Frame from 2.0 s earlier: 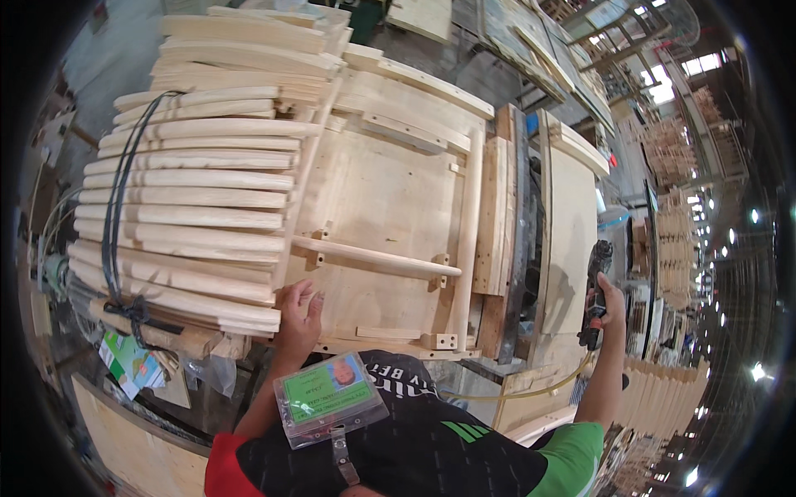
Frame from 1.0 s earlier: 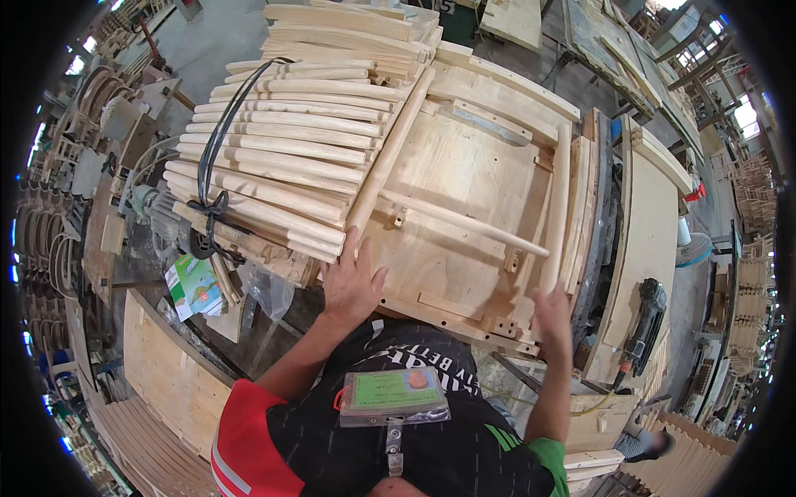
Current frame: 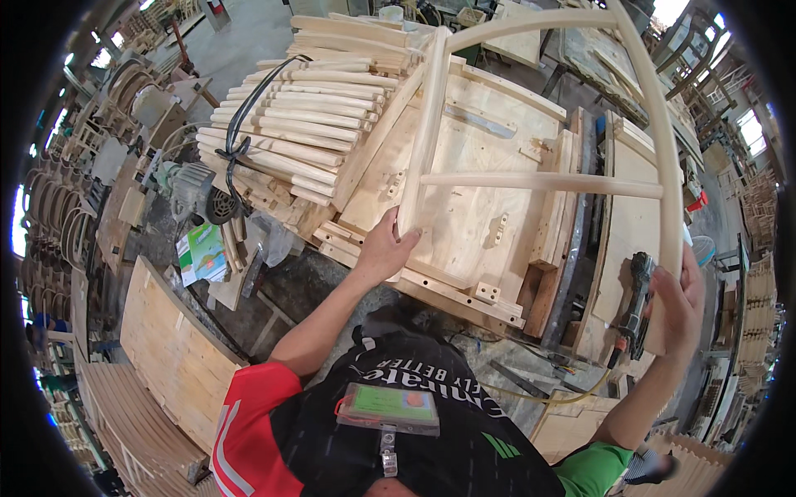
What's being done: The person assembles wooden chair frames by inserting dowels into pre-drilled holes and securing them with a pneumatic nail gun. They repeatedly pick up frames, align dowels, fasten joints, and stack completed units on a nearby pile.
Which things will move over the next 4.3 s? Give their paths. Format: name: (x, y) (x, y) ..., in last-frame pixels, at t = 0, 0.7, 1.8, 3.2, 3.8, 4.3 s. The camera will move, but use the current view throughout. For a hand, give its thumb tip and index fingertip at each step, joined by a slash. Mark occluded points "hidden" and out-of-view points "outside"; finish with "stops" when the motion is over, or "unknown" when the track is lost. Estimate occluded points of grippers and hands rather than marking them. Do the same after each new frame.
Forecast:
assembled wooden chair frame: (544, 168) (350, 172) hidden (112, 462) (118, 457) (115, 446)
left hand: (416, 232)/(402, 211) (267, 291)/(253, 258) (110, 436)/(106, 436) (149, 494)/(147, 495) (135, 489)/(135, 489) (131, 478)/(133, 480)
right hand: (660, 270)/(664, 235) (606, 381)/(645, 301) unknown

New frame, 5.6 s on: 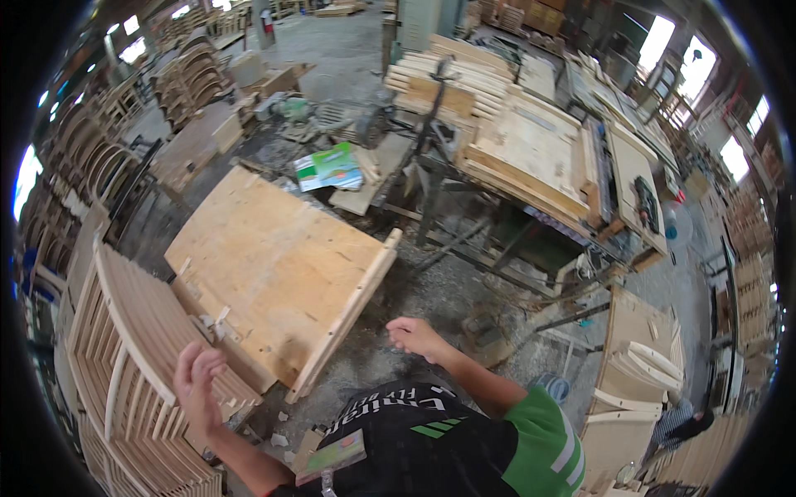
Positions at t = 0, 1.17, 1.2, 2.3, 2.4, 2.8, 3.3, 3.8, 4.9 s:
left hand: (200, 361)/(196, 341) (478, 199)/(478, 197) (475, 195)/(474, 194) (546, 323)/(551, 321) (553, 318)/(557, 313) (538, 346)/(540, 336) (530, 357)/(530, 345) (493, 335)/(485, 325) (513, 318)/(507, 312)
right hand: (389, 333)/(384, 329) (529, 251)/(529, 250) (531, 246)/(532, 245) (566, 436)/(561, 435) (580, 458)/(575, 457) (616, 446)/(613, 445) (578, 390)/(574, 389) (538, 369)/(535, 369) (542, 382)/(538, 384)

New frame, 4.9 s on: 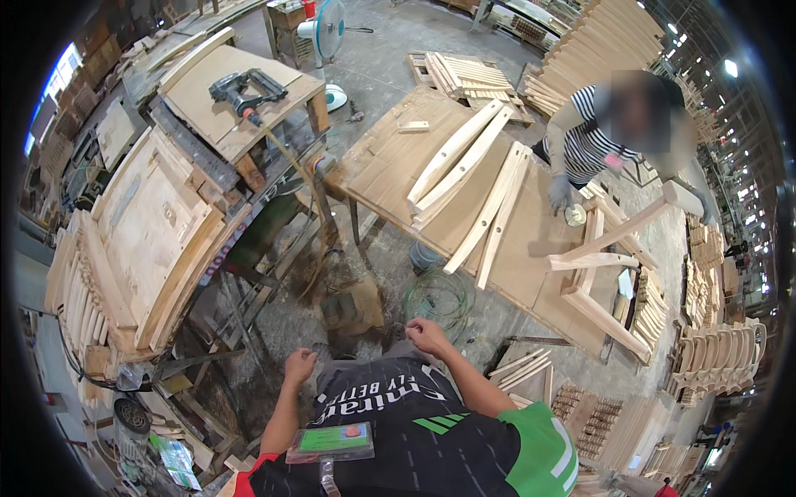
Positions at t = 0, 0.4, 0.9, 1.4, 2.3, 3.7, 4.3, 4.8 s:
curved wooden chair leg with holes: (489, 209) (489, 209) (489, 209) (489, 209) (501, 196) (111, 256) (111, 269) (118, 267)
curved wooden chair leg with holes: (504, 217) (504, 217) (504, 214) (505, 214) (511, 248) (160, 151) (110, 165) (110, 165)
round wooden dowel: hidden hidden hidden hidden hidden hidden (69, 299) (74, 276)
left hand: (319, 349)/(312, 346) (392, 320)/(382, 315) (392, 331)/(382, 328) (387, 329)/(376, 328) (475, 265)/(467, 270) (141, 297)/(142, 309) (141, 298)/(139, 314) (146, 298)/(147, 314)
right hand: (406, 328)/(408, 326) (475, 292)/(474, 290) (473, 278)/(479, 277) (472, 276)/(480, 276) (474, 323)/(477, 322) (212, 170)/(217, 160) (98, 243)/(94, 238) (93, 234)/(101, 238)

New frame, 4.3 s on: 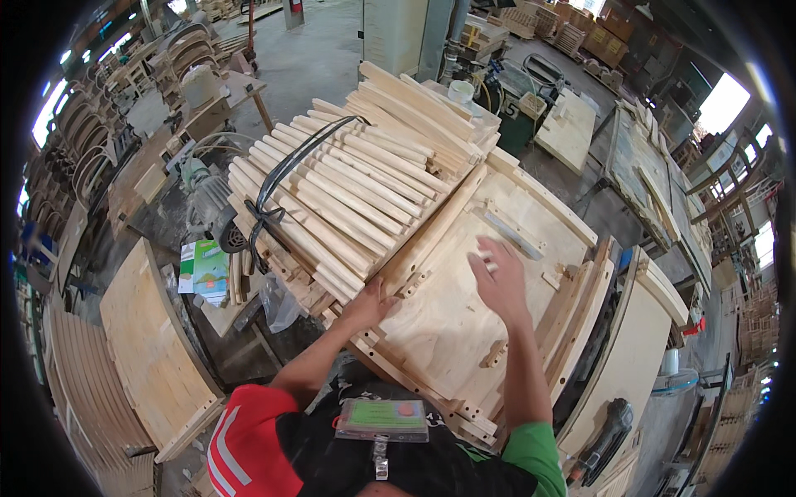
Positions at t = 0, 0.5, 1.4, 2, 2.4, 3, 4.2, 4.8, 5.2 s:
curved wooden chair leg with holes: (435, 229) (437, 234) (416, 242) (409, 243) (403, 246) (408, 239) (405, 251) (416, 242) (416, 242)
round wooden dowel: (386, 168) (422, 185) (459, 328) (454, 322) (456, 321) (457, 318) (463, 324) stops
flat curved wooden slat: hidden hidden hidden hidden hidden hidden (428, 141) (526, 250) (520, 254)
left hand: (398, 300)/(379, 277) (398, 300)/(379, 283) (366, 310)/(349, 294) (355, 306)/(344, 295) (348, 313)/(339, 298) (352, 307)/(346, 297) (355, 322)/(346, 308) (498, 270)/(496, 250) (515, 238)/(512, 248)
right hand: (473, 256)/(481, 237) (485, 222)/(479, 236) (473, 349)/(476, 336) (466, 340)/(469, 329) (466, 340)/(480, 326) (460, 333)/(469, 325) (451, 174)/(464, 153) (604, 309)/(594, 309) (549, 302)/(568, 282)

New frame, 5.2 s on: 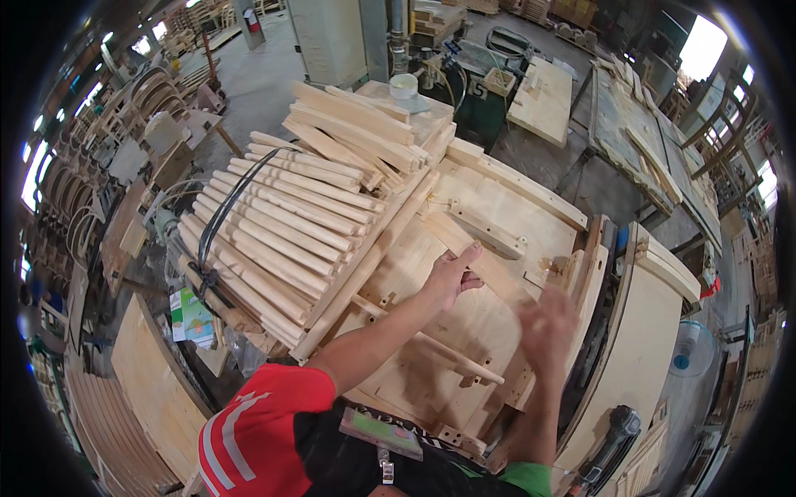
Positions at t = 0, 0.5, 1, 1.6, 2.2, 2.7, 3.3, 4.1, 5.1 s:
curved wooden chair leg with holes: (377, 256) (391, 235) (394, 233) (395, 231) (397, 228) (394, 232) (390, 238) stops
curved wooden chair leg with holes: (588, 308) (588, 308) (588, 308) (588, 308) (588, 308) (567, 373) (540, 368) (549, 345) (532, 337)
round wooden dowel: (427, 340) (427, 340) (427, 340) (427, 340) (427, 340) (427, 340) (447, 347) (432, 343) (432, 341)
flat curved wooden slat: (483, 263) (508, 223) (505, 209) (504, 215) (504, 222) (510, 234) stops
left hand: (477, 244)/(477, 254) (400, 220)/(413, 231) (394, 219)/(412, 228) (400, 219)/(414, 227) (398, 215)/(414, 222) (500, 267)/(501, 265) (492, 349)/(487, 337) (471, 372)/(463, 363) (473, 375)/(467, 360)
right hand: (526, 312)/(546, 287) (511, 234)/(514, 213) (505, 222)/(506, 202) (502, 227)/(508, 211) (469, 244)/(488, 225) (500, 431)/(519, 429) (488, 398)/(484, 392) (482, 418)/(493, 425) (476, 410)/(486, 419)

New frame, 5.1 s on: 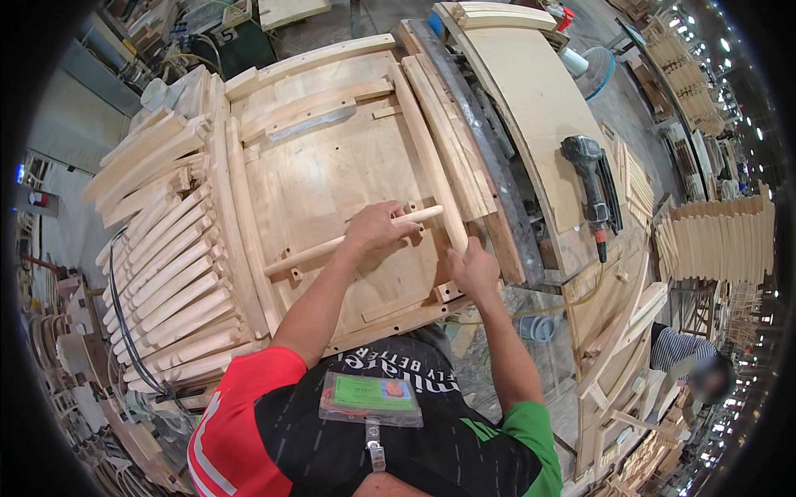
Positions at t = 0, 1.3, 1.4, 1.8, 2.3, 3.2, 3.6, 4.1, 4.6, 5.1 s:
pneumatic nail gun: (592, 181) (592, 181) (592, 181) (592, 181) (592, 181) (592, 181) (592, 181) (585, 170) (550, 194) (447, 258)
curved wooden chair leg with holes: (428, 155) (430, 152) (430, 152) (429, 151) (426, 152) (412, 162) stops
flat curved wooden slat: (315, 104) (308, 106) (307, 105) (306, 106) (301, 106) (300, 106) (298, 106) (292, 110) stops
left hand: (415, 229)/(399, 224) (372, 99)/(364, 84) (374, 99)/(364, 84) (374, 99)/(364, 84) (371, 106)/(352, 86) (348, 119)/(317, 97) (348, 118)/(315, 95) (341, 114)/(311, 89) (438, 191)/(438, 199) (401, 256)/(419, 258)
right hand: (451, 252)/(467, 251) (463, 267)/(477, 255) (464, 266)/(476, 255) (464, 266)/(478, 257) (465, 265)/(479, 256) (404, 307)/(398, 287) (515, 208)/(522, 191) (583, 176)/(599, 161) (549, 209)/(554, 179) (438, 290)/(450, 251)

